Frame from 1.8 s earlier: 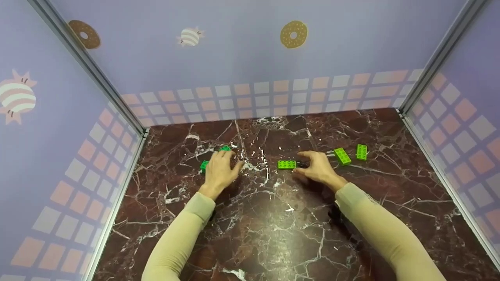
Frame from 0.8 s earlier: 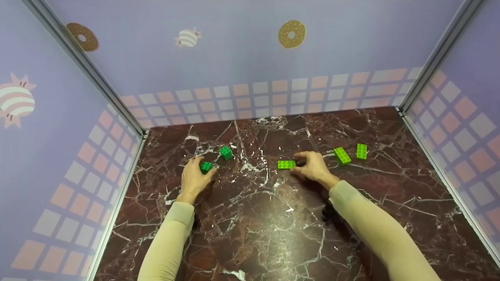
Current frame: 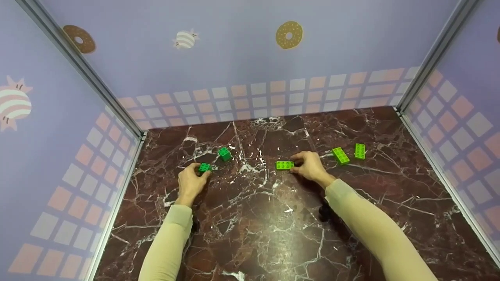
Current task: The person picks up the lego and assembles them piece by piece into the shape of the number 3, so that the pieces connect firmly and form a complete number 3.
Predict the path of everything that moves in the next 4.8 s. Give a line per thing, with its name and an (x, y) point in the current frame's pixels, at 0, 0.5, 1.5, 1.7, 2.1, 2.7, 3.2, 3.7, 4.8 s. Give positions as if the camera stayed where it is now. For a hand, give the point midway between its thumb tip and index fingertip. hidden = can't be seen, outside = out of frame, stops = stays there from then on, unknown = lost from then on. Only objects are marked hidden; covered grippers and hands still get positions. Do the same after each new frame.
dark green square lego brick: (205, 168) (205, 168) (212, 163) (215, 163) (221, 162) (234, 157) (246, 156) (255, 157) (280, 154)
left hand: (203, 165) (203, 164) (211, 160) (213, 159) (219, 157) (232, 153) (244, 153) (253, 153) (277, 151)

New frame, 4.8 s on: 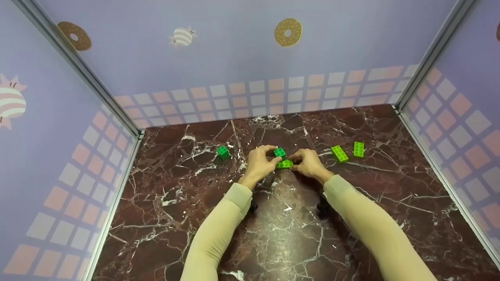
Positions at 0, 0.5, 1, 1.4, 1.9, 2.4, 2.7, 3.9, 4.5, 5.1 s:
dark green square lego brick: (279, 153) (283, 154) (288, 154) (288, 156) stops
left hand: (276, 150) (281, 150) (285, 151) (285, 152) stops

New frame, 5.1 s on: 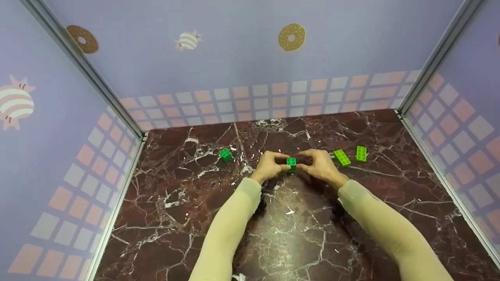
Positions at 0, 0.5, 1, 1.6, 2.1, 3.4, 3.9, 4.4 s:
right hand: (295, 157) (306, 151) (319, 148) (334, 147) (337, 153) stops

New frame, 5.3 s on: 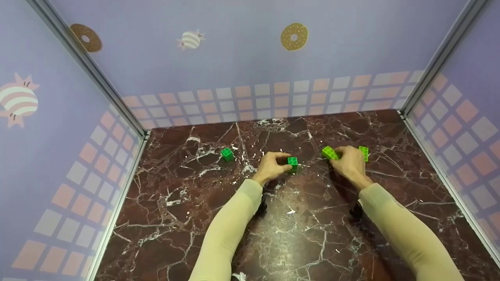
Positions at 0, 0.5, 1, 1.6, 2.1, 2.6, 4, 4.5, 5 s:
lime green rectangular lego brick: (330, 154) (323, 153) (316, 153) (308, 152) (300, 153) (292, 154) (289, 158) stops
right hand: (331, 152) (323, 151) (317, 151) (308, 149) (299, 150) (291, 152) stops

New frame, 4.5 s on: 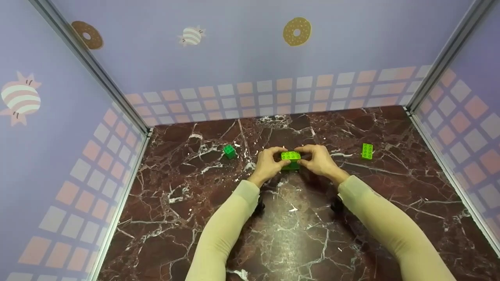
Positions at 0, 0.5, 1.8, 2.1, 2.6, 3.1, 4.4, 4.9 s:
left hand: (286, 153) (285, 153) (285, 153) (285, 153) (281, 153) (277, 152) (247, 147) (235, 145)

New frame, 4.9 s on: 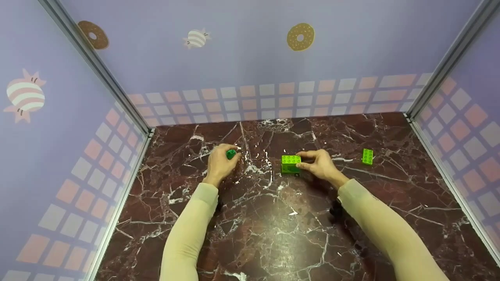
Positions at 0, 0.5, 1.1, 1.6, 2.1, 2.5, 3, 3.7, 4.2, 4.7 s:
dark green square lego brick: (231, 154) (230, 152) (230, 152) (230, 152) (230, 152) (231, 152) (234, 151) (241, 149) (247, 147) (252, 146)
left hand: (236, 147) (229, 146) (227, 148) (227, 149) (228, 150) (229, 150) (232, 148) (238, 146) (244, 145) (248, 143)

